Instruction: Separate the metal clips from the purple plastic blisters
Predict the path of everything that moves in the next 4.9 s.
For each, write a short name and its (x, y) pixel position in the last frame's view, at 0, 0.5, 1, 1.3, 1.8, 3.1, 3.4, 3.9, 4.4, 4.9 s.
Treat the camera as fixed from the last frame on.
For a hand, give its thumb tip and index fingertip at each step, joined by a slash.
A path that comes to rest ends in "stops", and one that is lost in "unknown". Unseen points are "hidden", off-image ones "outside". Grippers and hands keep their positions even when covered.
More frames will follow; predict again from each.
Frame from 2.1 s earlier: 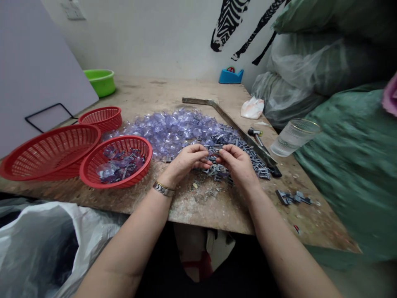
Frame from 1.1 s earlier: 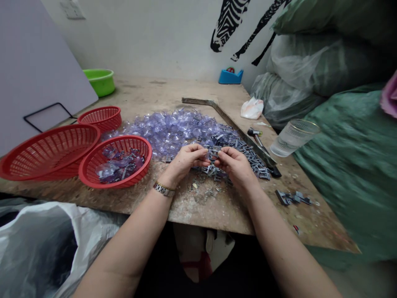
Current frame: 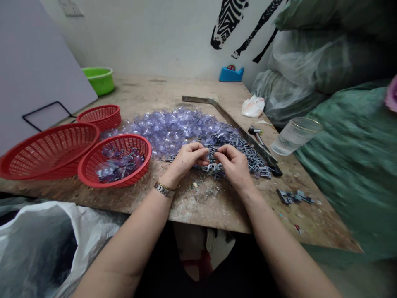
grey clip with purple plastic blister: (212, 153) (212, 152) (213, 153) (213, 154) (212, 151) (214, 152) (214, 150) (214, 151) (215, 149) (115, 129)
left hand: (213, 149)/(206, 155) (211, 152)/(205, 157) (212, 154)/(206, 159) (214, 156)/(207, 161) (211, 152)/(206, 157) (217, 153)/(209, 160) (216, 151)/(210, 157) (213, 154)/(210, 158) (215, 153)/(211, 159) (150, 112)/(158, 109)
right hand: (216, 154)/(217, 157) (215, 154)/(216, 158) (216, 156)/(218, 161) (216, 157)/(219, 163) (212, 155)/(212, 150) (215, 155)/(216, 158) (214, 154)/(217, 150) (215, 154)/(218, 156) (216, 153)/(217, 151) (211, 159)/(210, 160)

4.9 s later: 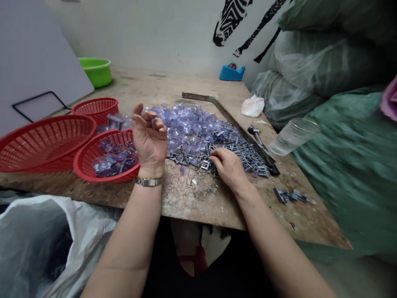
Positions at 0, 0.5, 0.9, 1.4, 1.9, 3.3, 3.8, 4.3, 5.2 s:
left hand: (152, 105)/(160, 103) (195, 148)/(188, 151) (197, 160)/(195, 158) (196, 157)/(197, 160) (212, 155)/(208, 160) (209, 151)/(205, 158) (214, 155)/(206, 160) (211, 152)/(208, 156) (212, 148)/(208, 147)
right hand: (211, 156)/(210, 158) (205, 163)/(209, 165) (208, 163)/(211, 165) (211, 160)/(210, 163) (213, 155)/(212, 159) (215, 150)/(215, 150) (215, 150)/(217, 150) (216, 150)/(216, 150) (213, 151)/(214, 150)

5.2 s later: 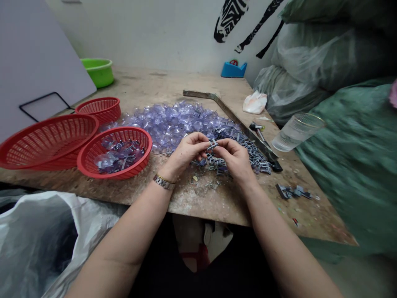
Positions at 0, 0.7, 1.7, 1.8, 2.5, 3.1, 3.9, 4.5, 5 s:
left hand: (213, 144)/(208, 143) (210, 163)/(204, 160) (209, 141)/(202, 146) (211, 141)/(203, 146) (210, 143)/(204, 145) (212, 144)/(205, 146) (210, 148)/(206, 153) (213, 148)/(208, 155) (212, 146)/(211, 149)
right hand: (213, 148)/(214, 146) (220, 142)/(228, 143) (215, 148)/(218, 150) (216, 148)/(218, 150) (216, 148)/(218, 152) (216, 149)/(218, 152) (216, 150)/(219, 154) (217, 150)/(221, 154) (211, 149)/(212, 147)

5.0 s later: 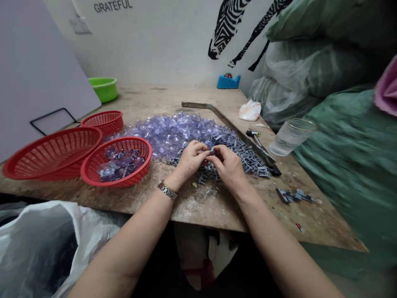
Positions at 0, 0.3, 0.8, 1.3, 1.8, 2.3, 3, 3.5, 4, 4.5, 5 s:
grey clip with purple plastic blister: (212, 151) (212, 150) (213, 151) (213, 151) (213, 151) (215, 150) (214, 150) (215, 149) (149, 121) hidden hidden
left hand: (209, 153)/(209, 155) (211, 153)/(208, 155) (212, 153)/(208, 156) (212, 155)/(207, 158) (213, 155)/(208, 158) (214, 151)/(210, 156) (213, 154)/(212, 156) (211, 154)/(212, 153) (157, 117)/(164, 124) (198, 150)/(196, 149) (192, 154)/(195, 152)
right hand: (208, 156)/(210, 154) (210, 155)/(210, 153) (212, 155)/(216, 157) (212, 155)/(216, 159) (213, 154)/(216, 158) (213, 153)/(218, 152) (214, 153)/(217, 155) (216, 151)/(219, 151) (217, 150)/(220, 142) (208, 158)/(208, 162) (208, 161)/(207, 164)

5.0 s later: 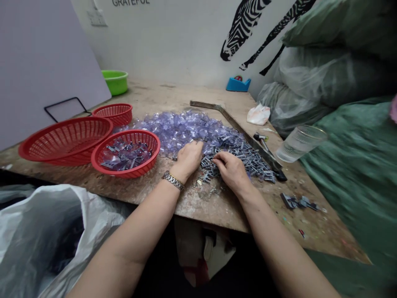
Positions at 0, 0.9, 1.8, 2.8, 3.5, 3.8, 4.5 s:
grey clip with purple plastic blister: hidden (212, 150) (217, 151) (202, 154) (213, 154) (214, 153) (217, 153)
left hand: (199, 151)/(201, 150) (207, 149)/(208, 148) (218, 154)/(216, 156) (204, 144)/(203, 144) (208, 148)/(206, 149) (212, 151)/(209, 151) (216, 150)/(212, 151)
right hand: (214, 160)/(213, 163) (211, 156)/(212, 145) (215, 153)/(220, 151) (204, 167)/(204, 168) (216, 155)/(216, 154) (217, 153)/(221, 156) (219, 151)/(225, 153)

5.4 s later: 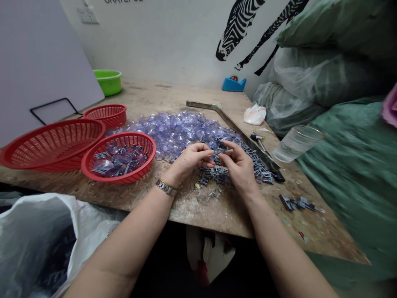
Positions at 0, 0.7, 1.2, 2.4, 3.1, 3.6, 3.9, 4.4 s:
right hand: (220, 155)/(220, 143) (220, 156)/(220, 157) (226, 151)/(228, 153) (220, 155)/(222, 160) (219, 154)/(221, 151) (218, 155)/(219, 152) (216, 156)/(217, 152) (218, 156)/(218, 156)

